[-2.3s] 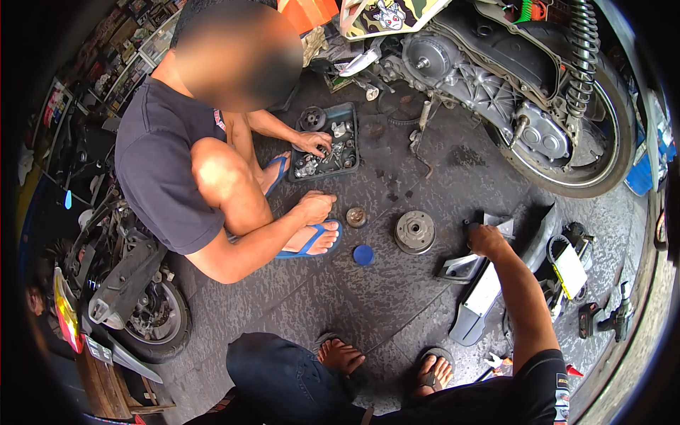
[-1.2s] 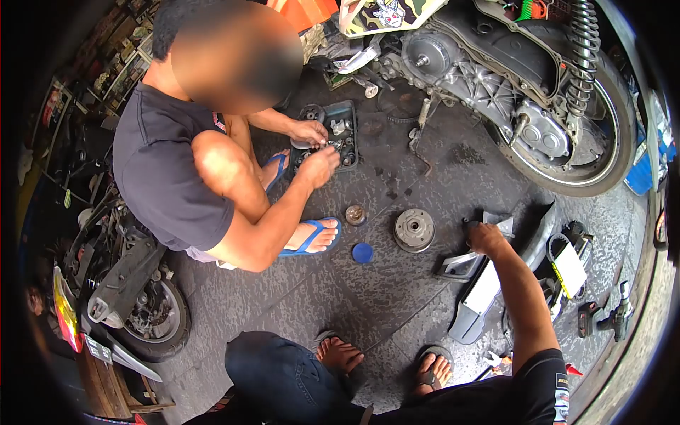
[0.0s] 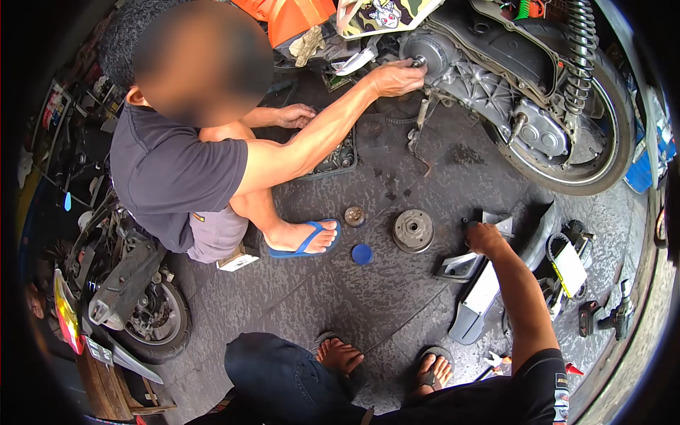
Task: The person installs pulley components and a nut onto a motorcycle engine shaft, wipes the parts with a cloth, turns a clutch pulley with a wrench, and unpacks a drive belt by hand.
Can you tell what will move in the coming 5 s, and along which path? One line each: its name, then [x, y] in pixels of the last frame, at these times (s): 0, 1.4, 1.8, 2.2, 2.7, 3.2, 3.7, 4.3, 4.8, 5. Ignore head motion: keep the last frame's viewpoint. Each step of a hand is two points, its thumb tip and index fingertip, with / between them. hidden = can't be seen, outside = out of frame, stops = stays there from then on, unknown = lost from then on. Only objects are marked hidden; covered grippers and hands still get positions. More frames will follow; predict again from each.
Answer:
beige cloth rag: [307, 45] [379, 99] [430, 61] [431, 59] [430, 62] [429, 72] [429, 73] [426, 77] [403, 70] [419, 83]

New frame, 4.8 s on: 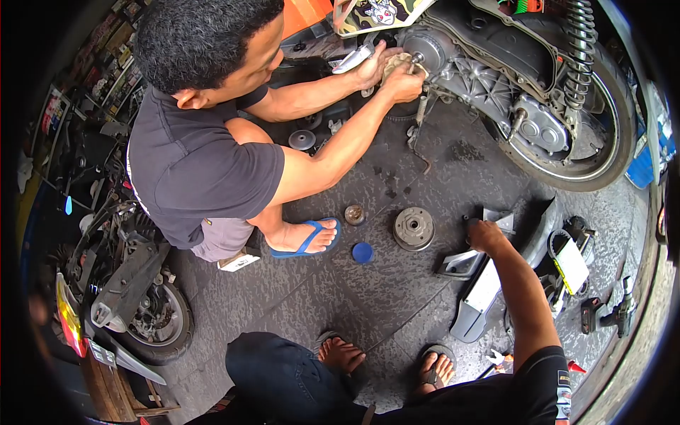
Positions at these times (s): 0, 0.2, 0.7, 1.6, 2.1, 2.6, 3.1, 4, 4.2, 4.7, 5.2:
beige cloth rag: [401, 66] [418, 79] [352, 139] [316, 41] stops
finned silver pulley face: [302, 139] [302, 139] [302, 139] [302, 139] [302, 139] [306, 140] [299, 132] [411, 58] stops

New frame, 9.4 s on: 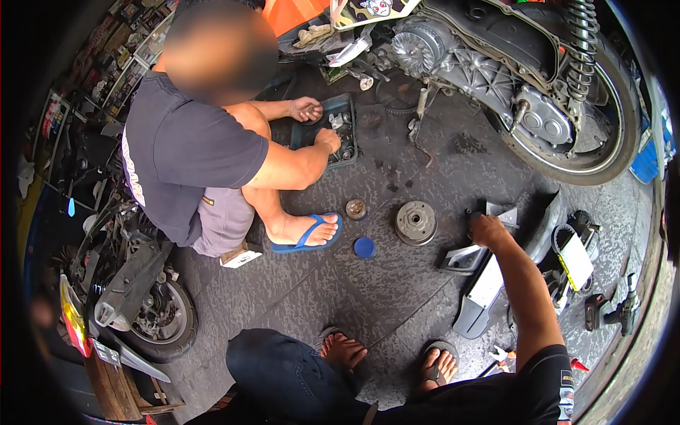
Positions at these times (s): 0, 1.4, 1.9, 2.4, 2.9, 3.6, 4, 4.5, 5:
small cast metal part: hidden hidden hidden hidden [301, 153] [305, 108] [291, 142] hidden hidden
round metal ratchet washer: [312, 110] [320, 131] [301, 122] [298, 121] hidden hidden hidden hidden hidden

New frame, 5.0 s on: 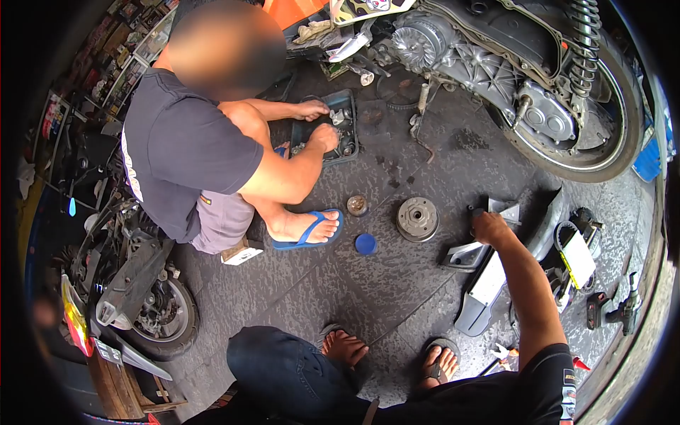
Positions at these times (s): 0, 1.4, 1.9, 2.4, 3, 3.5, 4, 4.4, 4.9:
round metal ratchet washer: hidden hidden [382, 89] [407, 50] stops

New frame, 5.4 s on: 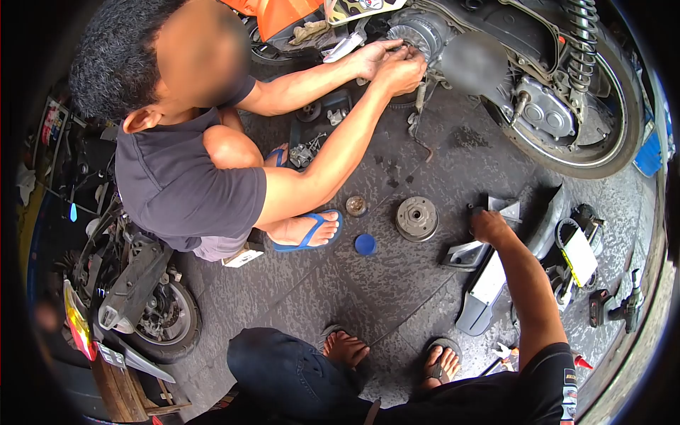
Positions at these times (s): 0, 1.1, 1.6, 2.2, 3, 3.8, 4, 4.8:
right hand: [475, 230]/[478, 226] [473, 232]/[477, 227] [473, 231]/[478, 227] [454, 219]/[456, 215] [402, 251]/[402, 244] [383, 312]/[381, 308] [383, 310]/[381, 306] [382, 319]/[381, 314]

